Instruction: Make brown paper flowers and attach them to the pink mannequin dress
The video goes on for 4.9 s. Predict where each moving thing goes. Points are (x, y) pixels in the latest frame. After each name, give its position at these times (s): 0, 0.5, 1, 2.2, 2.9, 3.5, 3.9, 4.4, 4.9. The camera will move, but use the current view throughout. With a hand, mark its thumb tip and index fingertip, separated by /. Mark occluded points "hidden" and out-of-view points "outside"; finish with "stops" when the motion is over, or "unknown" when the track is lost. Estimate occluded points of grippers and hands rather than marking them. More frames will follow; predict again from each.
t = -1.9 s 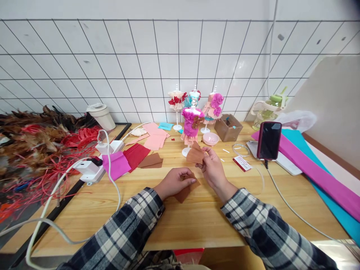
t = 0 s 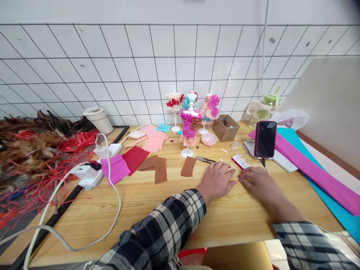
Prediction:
short white tape strip: hidden hidden hidden (184, 162) (178, 157) (188, 162) stops
left hand: (238, 183)/(236, 173) (231, 182)/(229, 182) (226, 183)/(227, 183) (182, 163)/(182, 156) (184, 160)/(183, 157) (190, 166)/(192, 165) (188, 167)/(190, 168) stops
right hand: (240, 179)/(240, 179) (232, 183)/(234, 184) (231, 184)/(232, 185) (200, 173)/(193, 168) (205, 153)/(205, 154) (192, 163)/(190, 164) stops

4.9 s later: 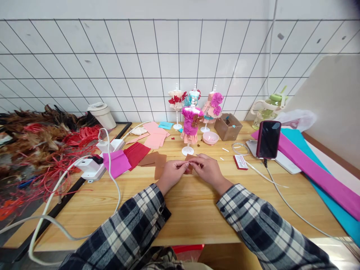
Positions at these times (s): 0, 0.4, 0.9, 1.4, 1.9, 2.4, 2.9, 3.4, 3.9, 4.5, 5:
short white tape strip: (187, 162) (187, 163) (188, 162) (188, 162) (187, 160) (188, 162) (191, 162) (197, 155) (220, 134) (233, 126) hidden
left hand: (189, 164)/(192, 166) (188, 164)/(190, 167) (189, 165)/(192, 167) (190, 165)/(192, 167) (185, 165)/(188, 169) (188, 165)/(190, 170) (189, 165)/(191, 168) (178, 158)/(179, 161) (179, 159)/(179, 161) (180, 164)/(181, 166) (181, 164)/(181, 165)
right hand: (192, 164)/(189, 162) (190, 166)/(187, 165) (191, 165)/(189, 164) (192, 164)/(190, 164) (190, 166)/(186, 165) (191, 166)/(189, 163) (193, 162)/(193, 164) (206, 155)/(208, 157) (229, 133)/(229, 133) (235, 128)/(238, 126) (197, 161)/(195, 150)

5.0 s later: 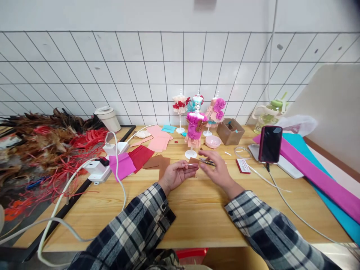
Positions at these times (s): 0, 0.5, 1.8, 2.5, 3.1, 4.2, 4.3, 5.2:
left hand: (185, 167)/(185, 169) (190, 168)/(190, 169) (200, 174)/(198, 177) (200, 177)/(199, 181) (200, 176)/(200, 182) (187, 181)/(185, 178) (186, 182)/(184, 178) (189, 178)/(187, 179)
right hand: (201, 164)/(199, 153) (197, 167)/(196, 167) (218, 164)/(216, 163) (223, 165)/(220, 163) (224, 165)/(219, 165) (194, 181)/(193, 181) (193, 178)/(192, 179) (193, 177)/(191, 179)

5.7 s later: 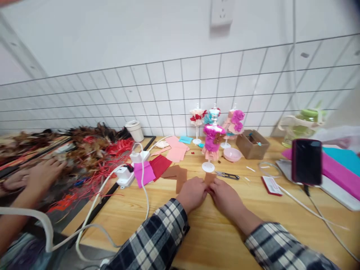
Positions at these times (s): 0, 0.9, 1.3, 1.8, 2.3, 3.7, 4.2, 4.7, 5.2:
brown paper piece: (210, 179) (207, 181) (208, 181) (208, 182) (208, 182) (209, 183) stops

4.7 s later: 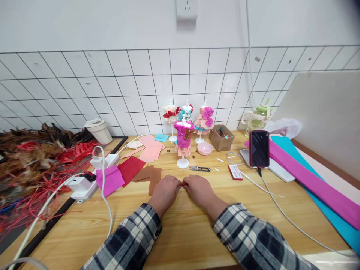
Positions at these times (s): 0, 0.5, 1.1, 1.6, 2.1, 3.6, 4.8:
black thread snips: (200, 169) (200, 169) (200, 169) (200, 169) (200, 169) (200, 169) (193, 172)
left hand: (182, 185)/(182, 187) (182, 184)/(182, 187) (182, 185)/(181, 179) (182, 183)/(183, 183) (183, 182)/(184, 183) (178, 182)/(179, 184) (183, 183)/(184, 184)
right hand: (184, 184)/(186, 185) (184, 183)/(185, 185) (186, 182)/(187, 183) (186, 181)/(187, 182) (185, 182)/(187, 182) (212, 164)/(213, 164) (208, 171)/(202, 168)

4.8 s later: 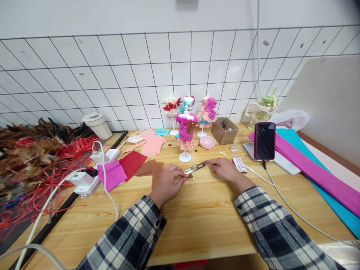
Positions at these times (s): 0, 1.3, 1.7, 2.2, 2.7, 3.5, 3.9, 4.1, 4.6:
brown paper piece: (188, 175) (185, 172) (186, 169) (187, 169) (186, 170) (195, 180) (187, 180) (185, 177) (190, 175)
right hand: (212, 165)/(205, 162) (186, 173)/(187, 173) (187, 172)/(187, 172) (186, 173)/(187, 174) (185, 173)/(187, 176) (194, 176)/(191, 176) (190, 178)/(189, 178) (187, 180)/(187, 181) (190, 173)/(189, 174)

